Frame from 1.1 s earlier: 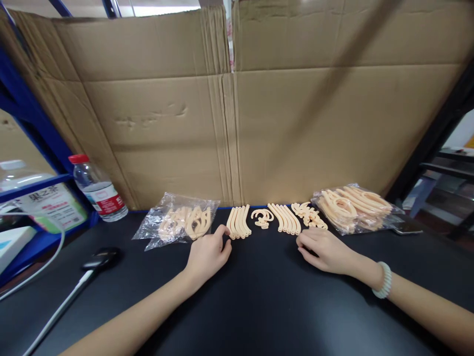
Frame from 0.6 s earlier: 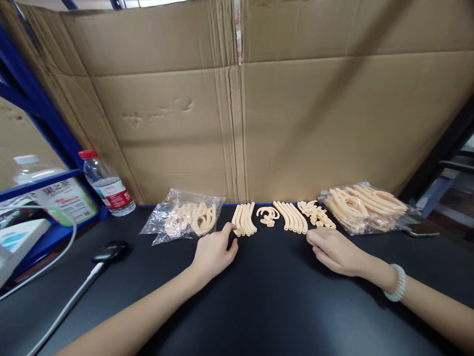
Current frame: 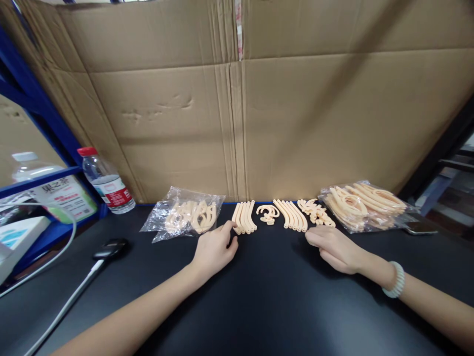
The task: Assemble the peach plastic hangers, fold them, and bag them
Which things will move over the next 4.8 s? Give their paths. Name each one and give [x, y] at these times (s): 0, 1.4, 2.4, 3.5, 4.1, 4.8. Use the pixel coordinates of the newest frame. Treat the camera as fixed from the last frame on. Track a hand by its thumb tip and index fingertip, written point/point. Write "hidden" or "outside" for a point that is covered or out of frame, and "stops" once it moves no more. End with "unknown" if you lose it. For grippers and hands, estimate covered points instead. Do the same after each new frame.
peach plastic hanger hook: [271, 208] [271, 208] [275, 214] [277, 225] [290, 221] [293, 233]
curved peach hanger arm: [235, 217] [235, 217] [226, 229] [259, 237] [250, 239] [248, 241]
left hand: [232, 238]/[235, 230] [232, 237]/[238, 227] [236, 239]/[245, 238] [262, 258]/[260, 230] [269, 253]/[265, 250] [270, 257]/[265, 251]
right hand: [321, 251]/[322, 252] [285, 227]/[279, 224] [285, 222]/[279, 219] [275, 261]/[272, 238] [283, 246]/[285, 243] [277, 257]/[274, 250]

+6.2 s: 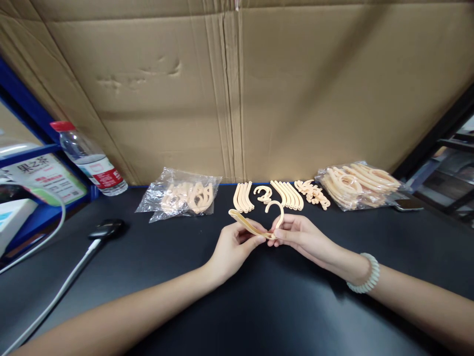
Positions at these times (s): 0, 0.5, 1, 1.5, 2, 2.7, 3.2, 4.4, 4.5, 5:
peach plastic hanger hook: [281, 210] [282, 211] [285, 211] [282, 211] [272, 208] [271, 205] [269, 205] [259, 222] stops
curved peach hanger arm: [248, 225] [248, 224] [246, 220] [250, 217] [244, 214] [243, 213] [241, 212] [248, 221] stops
curved peach hanger arm: [281, 193] [281, 193] [281, 193] [281, 193] [281, 193] [286, 191] [279, 196] [281, 215] stops
left hand: [268, 236]/[266, 233] [269, 238]/[266, 234] [268, 235]/[263, 230] [267, 232]/[260, 226] [267, 227]/[256, 223] [265, 226]/[254, 221] [267, 231]/[254, 221] [266, 240]/[259, 229] stops
right hand: [272, 234]/[273, 233] [272, 235]/[274, 235] [271, 232]/[272, 231] [268, 233]/[267, 232] [284, 206]/[276, 201] [294, 194]/[283, 190] [287, 210]/[288, 195] [271, 235]/[266, 223] [271, 234]/[265, 222] [270, 236]/[265, 226]

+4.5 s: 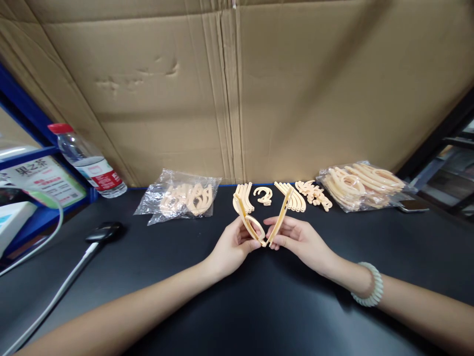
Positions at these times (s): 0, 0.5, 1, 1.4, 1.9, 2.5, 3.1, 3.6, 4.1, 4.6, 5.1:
peach plastic hanger hook: [258, 224] [260, 224] [262, 223] [265, 216] [268, 207] [273, 210] [274, 210] [274, 210] [273, 206] [271, 202] [271, 203]
curved peach hanger arm: [247, 223] [248, 224] [248, 224] [248, 222] [238, 218] [250, 233] [251, 233] [252, 232] [250, 228] [249, 223] [248, 223]
curved peach hanger arm: [281, 219] [280, 218] [281, 219] [280, 217] [293, 231] [303, 232] [304, 232] [304, 231] [302, 229] [299, 224] [298, 222]
left hand: [266, 243]/[258, 232] [267, 245]/[259, 233] [268, 245]/[259, 234] [269, 243]/[258, 232] [262, 230]/[249, 224] [245, 221]/[243, 218] [250, 234]/[255, 238] [237, 235]/[248, 217] [236, 229]/[246, 217] [235, 223]/[236, 208] [227, 227]/[234, 207]
right hand: [271, 238]/[265, 225] [270, 239]/[265, 229] [270, 241]/[269, 237] [267, 239]/[270, 235] [300, 232]/[301, 228] [315, 231]/[309, 234] [315, 233]/[312, 235] [316, 233]/[314, 233] [311, 231]/[313, 232] [306, 225]/[314, 225] [307, 226]/[314, 225]

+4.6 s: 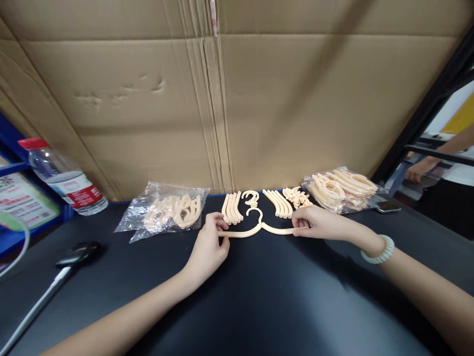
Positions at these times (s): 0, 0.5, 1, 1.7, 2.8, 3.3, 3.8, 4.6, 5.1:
peach plastic hanger hook: [255, 194] [255, 194] [255, 194] [255, 194] [255, 194] [255, 201] [254, 200] [275, 221] [281, 216]
curved peach hanger arm: [224, 207] [224, 207] [224, 207] [224, 207] [224, 207] [224, 210] [230, 217] [246, 236] [240, 239]
left hand: [224, 236]/[225, 219] [216, 240]/[223, 219] [219, 237]/[225, 223] [218, 236]/[223, 222] [226, 207]/[222, 203] [228, 207]/[225, 201] unknown
right hand: [294, 232]/[301, 232] [295, 233]/[301, 232] [302, 225]/[304, 227] [303, 225]/[302, 223] [264, 202]/[259, 197] [248, 205]/[248, 201] [247, 203]/[246, 198] [267, 225]/[264, 219] [270, 235]/[271, 226]

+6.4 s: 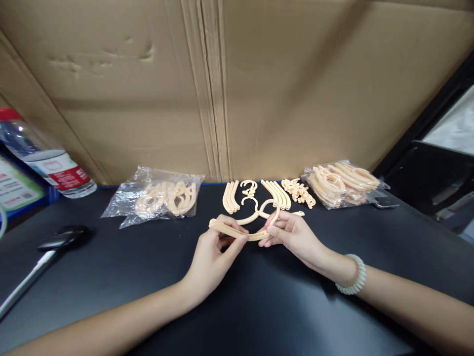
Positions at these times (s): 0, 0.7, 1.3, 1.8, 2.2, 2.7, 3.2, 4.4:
peach plastic hanger hook: [276, 209] [275, 212] [261, 214] [262, 213] [255, 211] [252, 217] [251, 224] [251, 226]
curved peach hanger arm: [236, 233] [235, 230] [224, 232] [222, 231] [217, 229] [219, 228] [222, 231] [222, 234]
curved peach hanger arm: [272, 192] [272, 192] [272, 192] [271, 191] [275, 190] [280, 206] [270, 216] [273, 222]
left hand: [246, 235]/[242, 237] [244, 228]/[235, 226] [258, 240]/[256, 237] [258, 240]/[256, 236] [256, 237]/[253, 233] [259, 241]/[253, 238] [260, 246]/[253, 245] [259, 248]/[253, 245]
right hand: [264, 227]/[269, 229] [261, 233]/[266, 233] [275, 205]/[268, 202] [273, 203]/[270, 206] [291, 188]/[283, 188] [272, 224]/[272, 201] [262, 236]/[257, 227] [259, 246]/[257, 238]

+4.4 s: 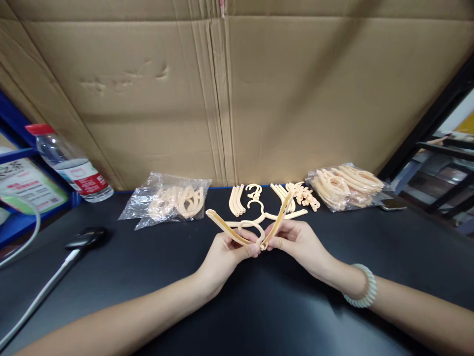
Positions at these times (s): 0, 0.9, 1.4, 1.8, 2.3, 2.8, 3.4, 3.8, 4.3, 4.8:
peach plastic hanger hook: [257, 225] [268, 208] [275, 205] [270, 207] [269, 205] [267, 208] [266, 210] [267, 216] stops
curved peach hanger arm: [230, 232] [231, 233] [243, 236] [247, 231] [246, 227] [246, 231] [245, 233] [240, 239] stops
curved peach hanger arm: [278, 222] [289, 233] [291, 227] [290, 226] [288, 223] [289, 229] [290, 231] [294, 237] stops
left hand: [265, 247]/[259, 245] [246, 226]/[236, 233] [246, 238]/[249, 239] [252, 248]/[256, 242] [250, 248]/[255, 231] [249, 248]/[252, 236] [247, 247]/[253, 238] outside unknown
right hand: [265, 245]/[263, 237] [293, 233]/[297, 231] [294, 226]/[300, 227] [293, 223]/[295, 224] [291, 221]/[288, 219] [293, 228]/[294, 230] [303, 222]/[301, 227] outside/[250, 352] outside outside

